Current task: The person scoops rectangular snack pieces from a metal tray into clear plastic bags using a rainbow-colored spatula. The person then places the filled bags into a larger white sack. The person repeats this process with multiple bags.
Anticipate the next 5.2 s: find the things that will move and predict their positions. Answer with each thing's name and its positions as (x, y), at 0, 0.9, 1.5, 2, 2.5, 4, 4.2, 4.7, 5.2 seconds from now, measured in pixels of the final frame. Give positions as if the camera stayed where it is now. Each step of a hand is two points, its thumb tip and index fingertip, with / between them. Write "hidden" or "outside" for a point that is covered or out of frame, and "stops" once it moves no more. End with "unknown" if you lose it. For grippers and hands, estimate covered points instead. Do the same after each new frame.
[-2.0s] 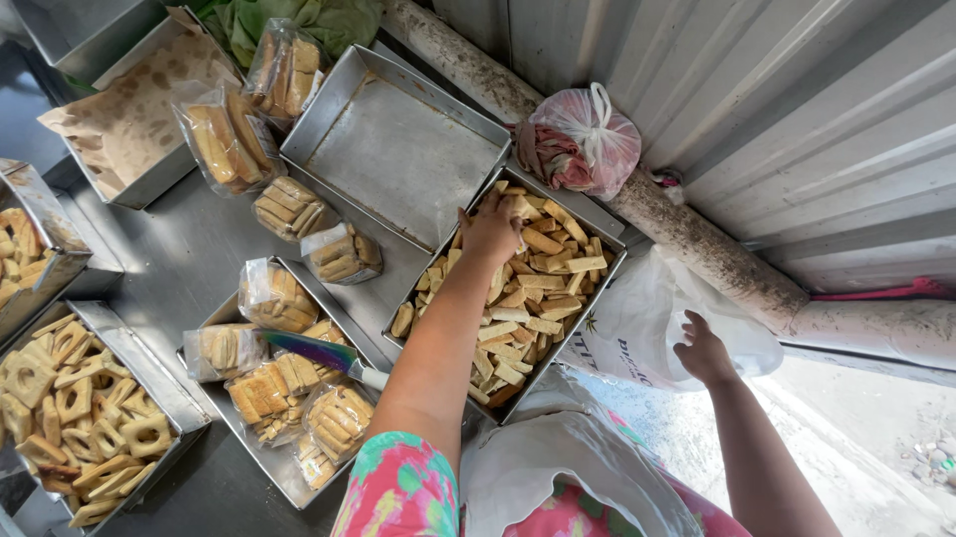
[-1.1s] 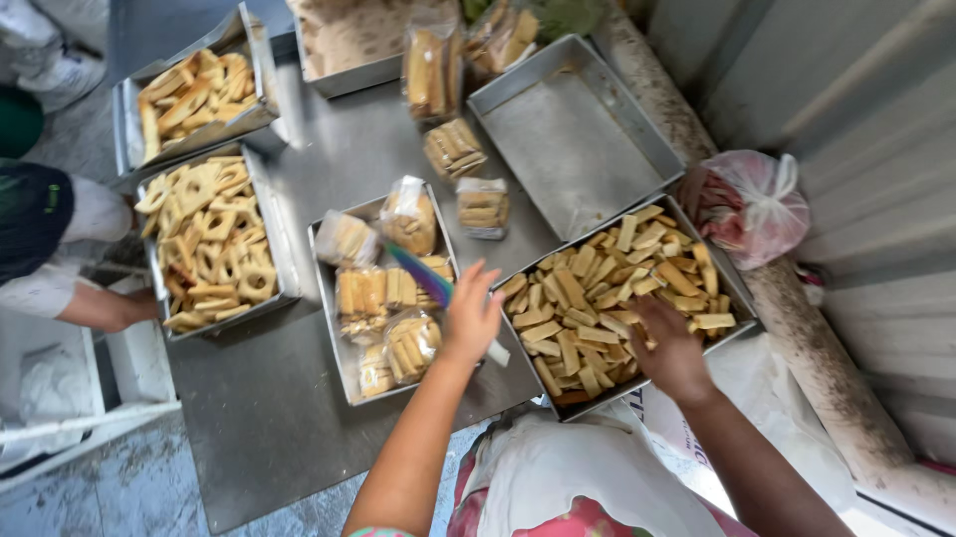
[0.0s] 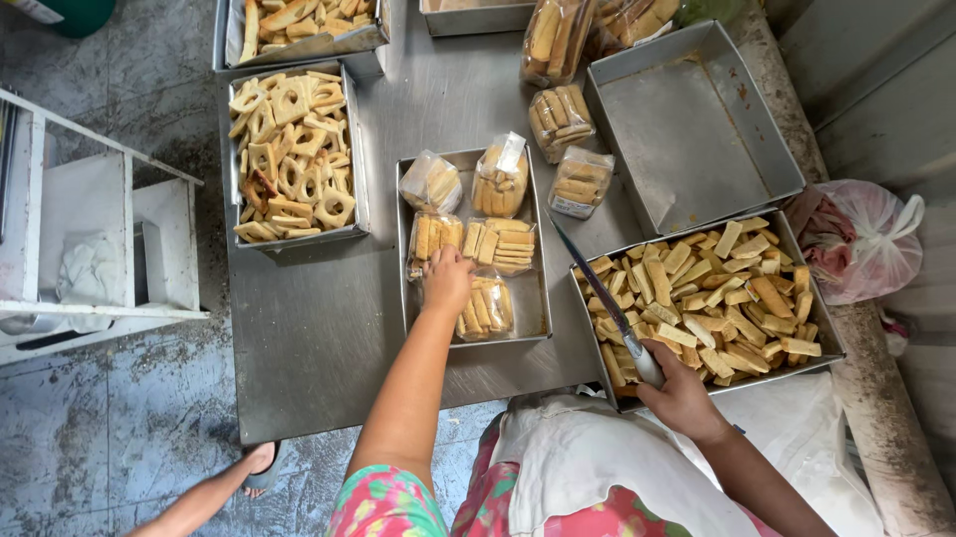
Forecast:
rainbow-bladed knife: (609, 306) (578, 330) (585, 316) (543, 272) (644, 210) (526, 246) stops
clear bag of biscuit sticks: (484, 309) (487, 289) (506, 238) (516, 294) (478, 320) (647, 288) (657, 298) (685, 308) (731, 316)
left hand: (474, 278)/(473, 269) (484, 264)/(483, 265) (521, 261)/(517, 265) (510, 278)/(499, 286) (461, 307)/(456, 310) (643, 204)/(647, 223) (643, 206)/(636, 224) (655, 238)/(667, 242) (633, 263)/(647, 269)
right hand: (640, 385)/(641, 343) (632, 394)/(638, 363) (632, 378)/(638, 341) (601, 320)/(605, 289) (666, 260)/(675, 255) (703, 327)/(713, 331) (746, 297)/(733, 297) (784, 302)/(776, 289) (796, 312)/(778, 288)

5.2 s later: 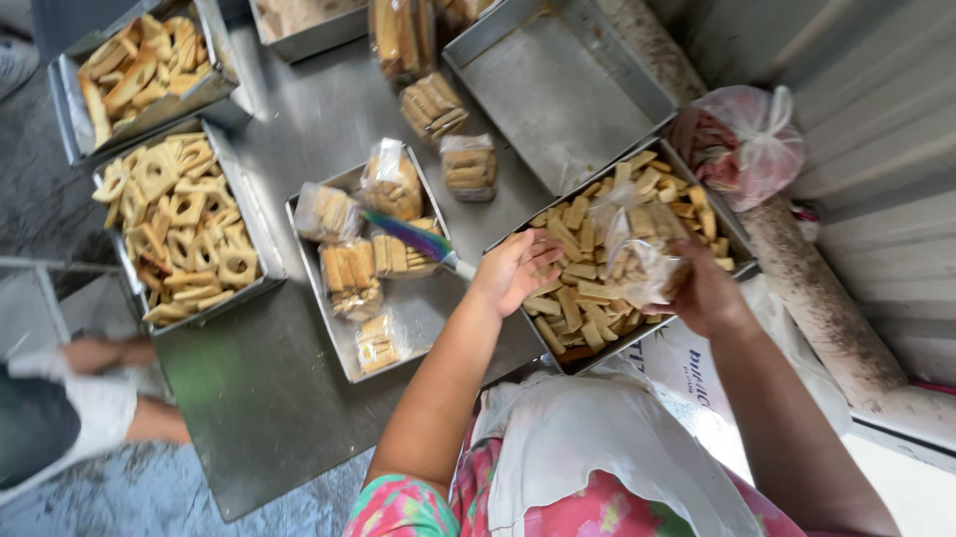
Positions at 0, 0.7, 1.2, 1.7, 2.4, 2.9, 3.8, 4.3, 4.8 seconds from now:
clear bag of biscuit sticks: (642, 254) (627, 273) (633, 252) (610, 249) (707, 227) (879, 329) hidden hidden hidden
left hand: (528, 233)/(544, 234) (484, 387)/(474, 363) (569, 288)/(563, 260) (633, 289)/(605, 226) (630, 280)/(603, 217) (626, 277)/(605, 230) (615, 291)/(614, 250) (630, 296)/(614, 243) (596, 298)/(596, 270)
right hand: (678, 240)/(664, 219) (634, 279)/(665, 251) (626, 279)/(641, 259) (612, 242)/(624, 223) (804, 205)/(765, 189) outside (767, 350)/(794, 321) (626, 240)/(627, 206) (670, 192)/(676, 177)

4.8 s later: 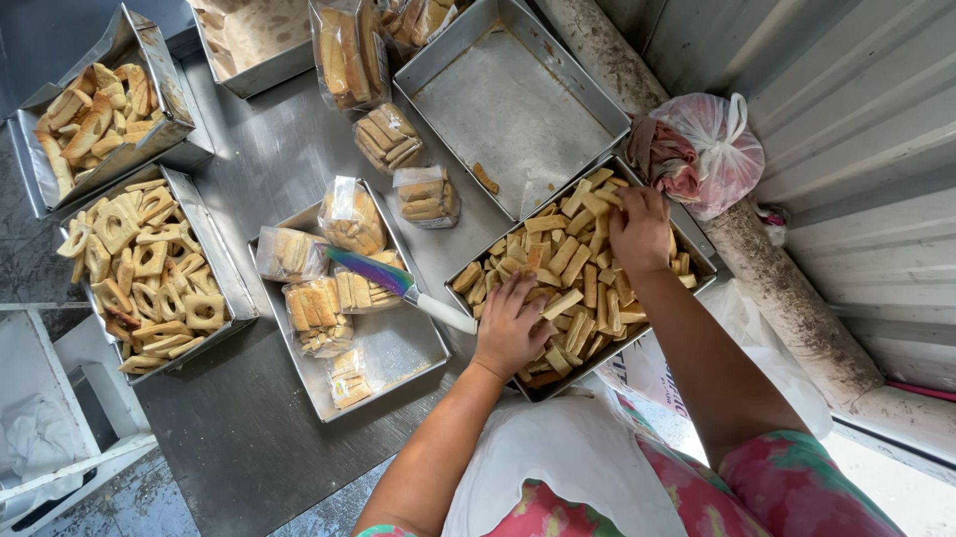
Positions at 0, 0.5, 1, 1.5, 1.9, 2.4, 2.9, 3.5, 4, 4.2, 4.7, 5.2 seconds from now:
browned biscuit stick: (485, 179) (485, 179) (485, 179) (485, 179) (489, 157) hidden hidden hidden hidden hidden hidden hidden
left hand: (548, 326)/(544, 299) (500, 297)/(485, 276) (499, 288)/(490, 249) (505, 294)/(484, 256) (506, 294)/(488, 263) (515, 289)/(520, 267) (509, 351)/(513, 336) (521, 403)/(524, 390) (497, 331)/(501, 310) (501, 332)/(509, 316) (492, 336)/(499, 312) (461, 340)/(463, 323)
right hand: (614, 210)/(619, 194) (611, 188)/(615, 173) (587, 213)/(591, 188) (483, 185)/(479, 172) (486, 172)/(496, 159) (570, 296)/(578, 281) (555, 331)/(558, 303) (565, 372)/(555, 360) (541, 333)/(532, 318) (536, 313)/(533, 299) (564, 232)/(560, 205) (577, 196)/(576, 182)

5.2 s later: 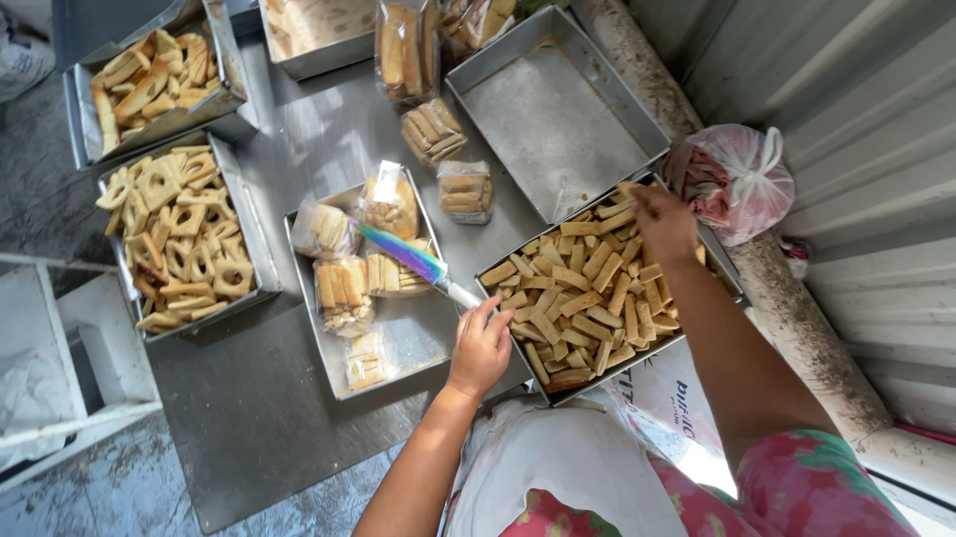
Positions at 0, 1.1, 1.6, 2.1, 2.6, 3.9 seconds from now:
rainbow-bladed knife: (424, 267) (429, 260) (603, 128) (596, 145) (500, 299) (466, 323)
clear bag of biscuit sticks: (399, 273) (399, 273) (402, 274) (406, 292) (404, 289) (374, 277)
left hand: (504, 328)/(509, 311) (375, 287)/(365, 250) (385, 306)/(378, 261) (401, 291)/(361, 270) (366, 294)/(368, 291) (403, 285)/(406, 291)
right hand: (635, 203)/(634, 190) (488, 323)/(485, 289) (633, 192)/(644, 170) (642, 212)/(647, 187) (564, 357)/(559, 322) (524, 394)/(517, 347)

